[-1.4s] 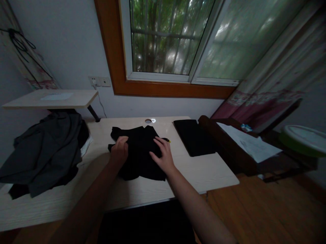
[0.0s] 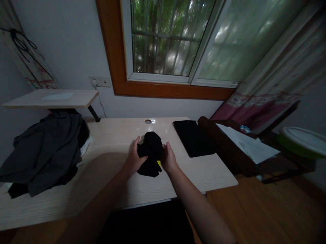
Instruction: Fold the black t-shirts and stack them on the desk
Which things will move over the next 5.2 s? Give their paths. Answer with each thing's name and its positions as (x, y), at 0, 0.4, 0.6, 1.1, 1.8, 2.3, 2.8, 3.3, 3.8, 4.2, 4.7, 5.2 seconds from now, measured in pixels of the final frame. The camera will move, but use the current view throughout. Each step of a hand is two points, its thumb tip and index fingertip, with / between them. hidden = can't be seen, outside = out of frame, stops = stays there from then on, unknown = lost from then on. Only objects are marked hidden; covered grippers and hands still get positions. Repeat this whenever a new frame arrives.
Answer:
black t-shirt with yellow print: (150, 152) (99, 153) (81, 150) (41, 144) (38, 141) stops
black t-shirt with pink lettering: (193, 138) (193, 138) (193, 138) (193, 138) (193, 138) (193, 138) (193, 138) (193, 138) (193, 138) (193, 138) (178, 140) (165, 145)
left hand: (146, 156)/(139, 136) (92, 149)/(83, 132) unknown
right hand: (168, 141)/(155, 144) (169, 141)/(160, 143) (166, 142)/(160, 141) (160, 144)/(156, 142) (156, 146)/(153, 145) (154, 149)/(151, 148) (154, 149)/(150, 149) (155, 150)/(150, 149) (181, 142)/(183, 137) (185, 143)/(189, 142) (170, 148)/(171, 146) (162, 152)/(162, 151)

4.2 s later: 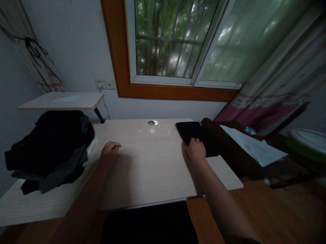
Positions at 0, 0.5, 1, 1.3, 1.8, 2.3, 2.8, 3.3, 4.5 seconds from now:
black t-shirt with pink lettering: (196, 140) (182, 142) (168, 146) (168, 146) (168, 146) (155, 149) (150, 156) (147, 154) (146, 148)
left hand: (117, 146)/(121, 147) (119, 146)/(122, 147) (119, 147)/(122, 147) (120, 147)/(123, 147) (119, 148)/(123, 147) (122, 146)/(125, 142) (123, 147)/(120, 138) (118, 144)/(114, 137) (106, 142)/(101, 139)
right hand: (189, 145)/(192, 143) (173, 149)/(174, 147) (165, 153)/(165, 152) (180, 150)/(184, 144) (184, 148)/(184, 140) (131, 174)/(124, 168) (150, 158)/(146, 152) (151, 160)/(150, 156) unknown

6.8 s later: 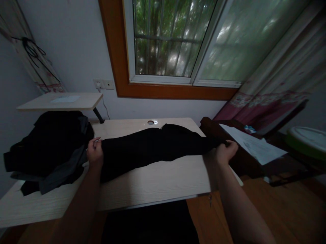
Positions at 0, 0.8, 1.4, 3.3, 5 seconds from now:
black t-shirt with pink lettering: (155, 146) (154, 145) (152, 156) (146, 158) (109, 145)
left hand: (100, 141)/(100, 138) (103, 141)/(102, 138) (100, 140)/(99, 139) (105, 141)/(101, 137) (101, 139)/(85, 131)

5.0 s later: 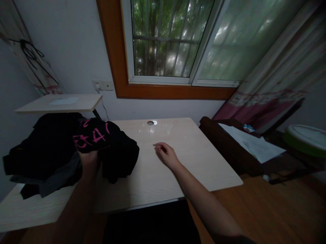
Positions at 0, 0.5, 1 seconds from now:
black t-shirt with pink lettering: (110, 146) (86, 143) (62, 140)
right hand: (158, 146)/(156, 144) (158, 152)/(153, 151) (158, 153)/(153, 153)

